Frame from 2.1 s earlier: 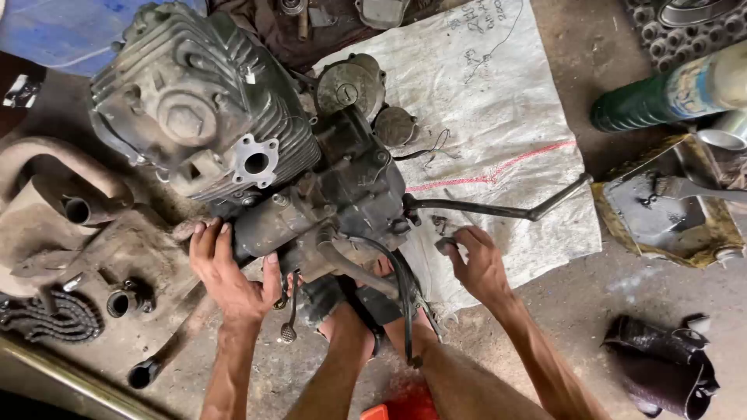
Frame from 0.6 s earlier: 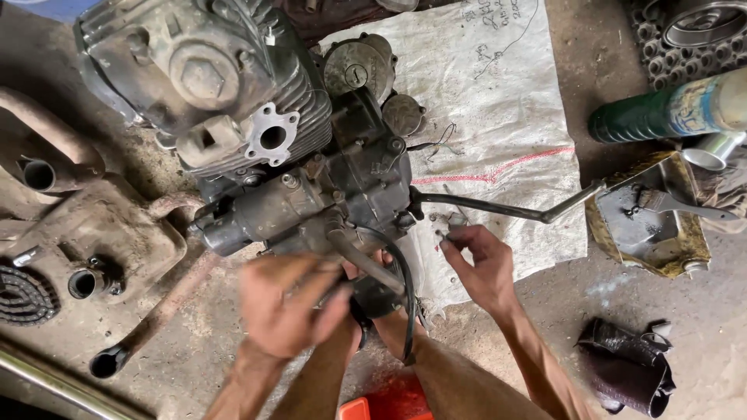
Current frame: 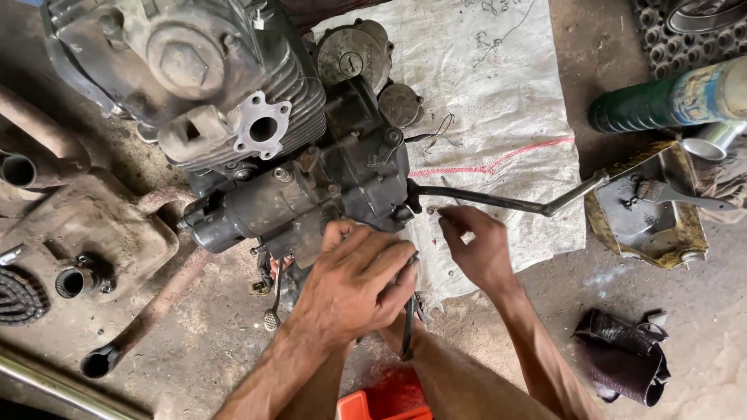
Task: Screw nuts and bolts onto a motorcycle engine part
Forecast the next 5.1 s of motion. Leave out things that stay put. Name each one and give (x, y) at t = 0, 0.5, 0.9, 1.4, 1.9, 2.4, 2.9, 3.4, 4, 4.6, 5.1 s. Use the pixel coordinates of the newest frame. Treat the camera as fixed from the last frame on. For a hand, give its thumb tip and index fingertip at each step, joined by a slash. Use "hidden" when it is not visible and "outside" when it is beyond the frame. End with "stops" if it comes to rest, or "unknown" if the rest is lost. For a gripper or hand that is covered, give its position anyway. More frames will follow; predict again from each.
metal bolt with washer: (433, 212) (439, 216) (445, 219) (422, 248) (420, 248) (419, 244) (416, 243) (409, 254) (360, 245) (264, 171) (266, 172)
left hand: (410, 260)/(411, 252) (405, 253)/(404, 251) (401, 248)/(403, 251) (413, 252)/(422, 243) (412, 252)/(423, 239) (409, 253)/(421, 241) (402, 251)/(410, 235) (398, 256)/(406, 243) (358, 253)/(353, 245) (290, 177)/(272, 182) (285, 178)/(271, 185)
right hand: (445, 225)/(439, 211) (437, 215)/(436, 211) (449, 229)/(442, 225) (437, 251)/(435, 242) (443, 250)/(426, 246) (440, 244)/(417, 251) (434, 234)/(407, 239) (431, 249)/(415, 242) (373, 239)/(365, 233) (316, 228)/(311, 206) (289, 189)/(291, 180)

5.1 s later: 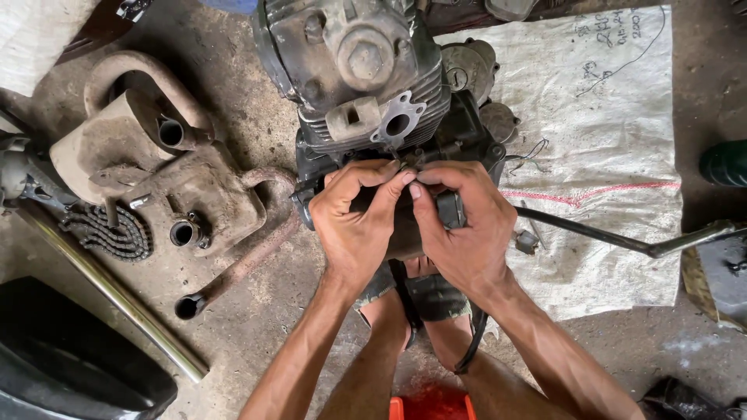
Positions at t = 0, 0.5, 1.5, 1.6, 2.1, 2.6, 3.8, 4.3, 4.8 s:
small black block-shaped part: (451, 210) (442, 195) hidden hidden hidden hidden (431, 212) (435, 204) (429, 201)
metal bolt with washer: (400, 162) (390, 165) (358, 171) (360, 169) (365, 169) (363, 173) (398, 160) stops
left hand: (410, 171)/(399, 175) (391, 180)/(388, 178) (354, 186)/(348, 182) (355, 186)/(350, 180) (362, 183)/(356, 182) (360, 187)/(354, 185) (395, 174)/(392, 174) (390, 177)/(397, 169) (381, 185)/(384, 163)
right hand: (416, 181)/(421, 173) (424, 166)/(401, 132) (412, 186)/(393, 140) (377, 185)/(384, 169) (464, 223)/(434, 182) (464, 171)/(396, 125) (413, 170)/(405, 168) (407, 165)/(412, 165) (395, 161)/(408, 163)

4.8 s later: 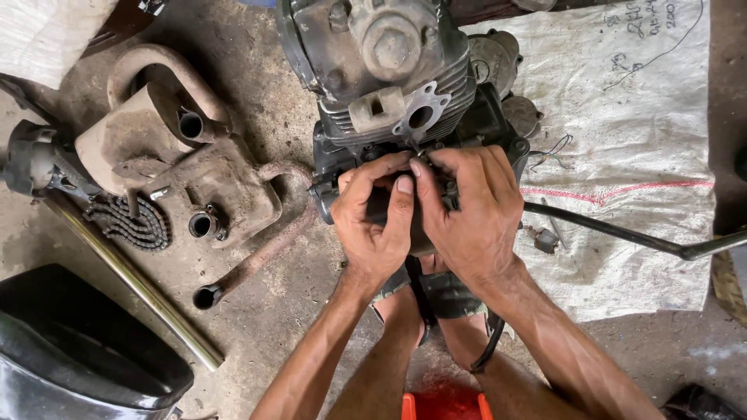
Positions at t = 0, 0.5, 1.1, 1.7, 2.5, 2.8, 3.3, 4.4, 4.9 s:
small black block-shaped part: (449, 196) hidden hidden hidden (531, 233) (531, 233) (531, 233) hidden hidden
left hand: (403, 178)/(406, 156) (403, 182)/(406, 160) (448, 161)/(425, 158) (446, 163)/(433, 159) (465, 174)/(452, 163) (447, 164)/(444, 169) (449, 153)/(460, 160) (436, 157)/(446, 159) (457, 194)/(465, 188)
right hand: (419, 154)/(432, 156) (424, 146)/(435, 166) (560, 259)/(548, 285) (535, 296)/(536, 296) (563, 250)/(562, 240) (552, 247)/(550, 242) (551, 243)/(547, 239) (509, 234)/(514, 219) (465, 197)/(468, 181)

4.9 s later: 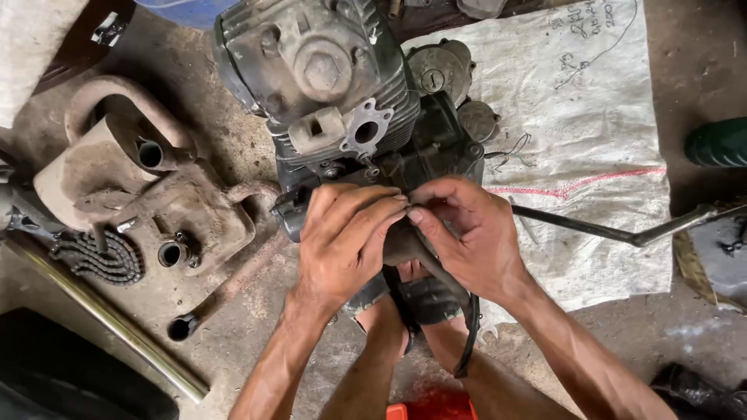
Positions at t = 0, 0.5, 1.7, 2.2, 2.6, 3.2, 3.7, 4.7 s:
metal bolt: (407, 205) (405, 206) (424, 218) (424, 226) (418, 220) (389, 133) (374, 115) hidden
left hand: (400, 209)/(407, 202) (396, 210)/(395, 208) (430, 222)/(420, 209) (426, 230)/(420, 219) (424, 224)/(417, 224) (405, 178)/(379, 172) (385, 161)/(368, 171) (344, 119)/(354, 77)
right hand: (415, 209)/(417, 193) (471, 201)/(445, 187) (437, 217)/(440, 199) (439, 237)/(436, 221) (442, 231)/(426, 215) (399, 146)/(403, 134) (380, 118)/(382, 112) (380, 123)/(385, 120)

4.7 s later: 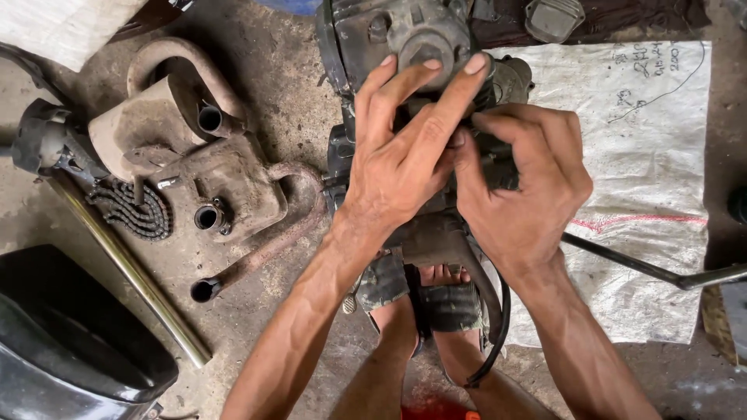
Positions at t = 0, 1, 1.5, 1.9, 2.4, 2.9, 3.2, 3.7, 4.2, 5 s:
left hand: (444, 112)/(470, 72) (460, 167)/(434, 165) (457, 173)/(464, 161) (449, 173)/(468, 166) (460, 166)/(481, 158) (447, 164)/(456, 149) (454, 162)/(462, 146) (448, 160)/(470, 150) (432, 168)/(467, 151) (446, 169)/(469, 161)
right hand: (470, 123)/(479, 120) (505, 161)/(472, 179) (486, 157)/(472, 180) (486, 159)/(471, 180) (486, 158)/(472, 178) (484, 161)/(472, 183) (484, 160)/(471, 180) (483, 161)/(474, 183) stops

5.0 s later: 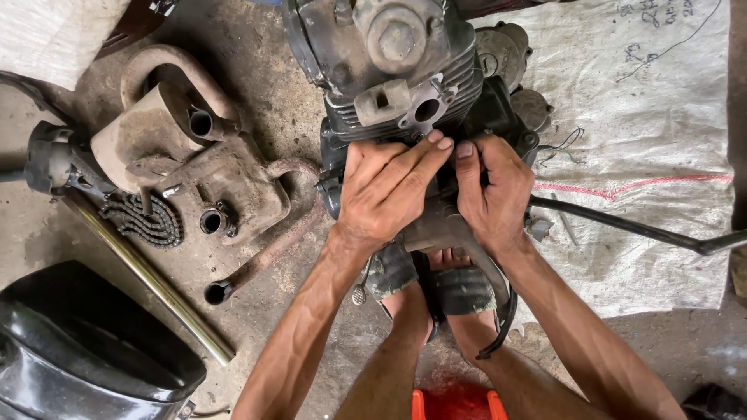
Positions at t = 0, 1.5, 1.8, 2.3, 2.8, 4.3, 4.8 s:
left hand: (429, 154)/(452, 143) (427, 154)/(446, 138) (417, 150)/(430, 142) (418, 148)/(437, 137) (422, 145)/(445, 130) (395, 145)/(389, 129) (329, 136)/(337, 137)
right hand: (471, 144)/(463, 160) (470, 144)/(462, 162) (469, 143)/(461, 164) (469, 144)/(461, 163) (469, 146)/(461, 165) (434, 99)/(456, 104) (431, 83)/(449, 99)

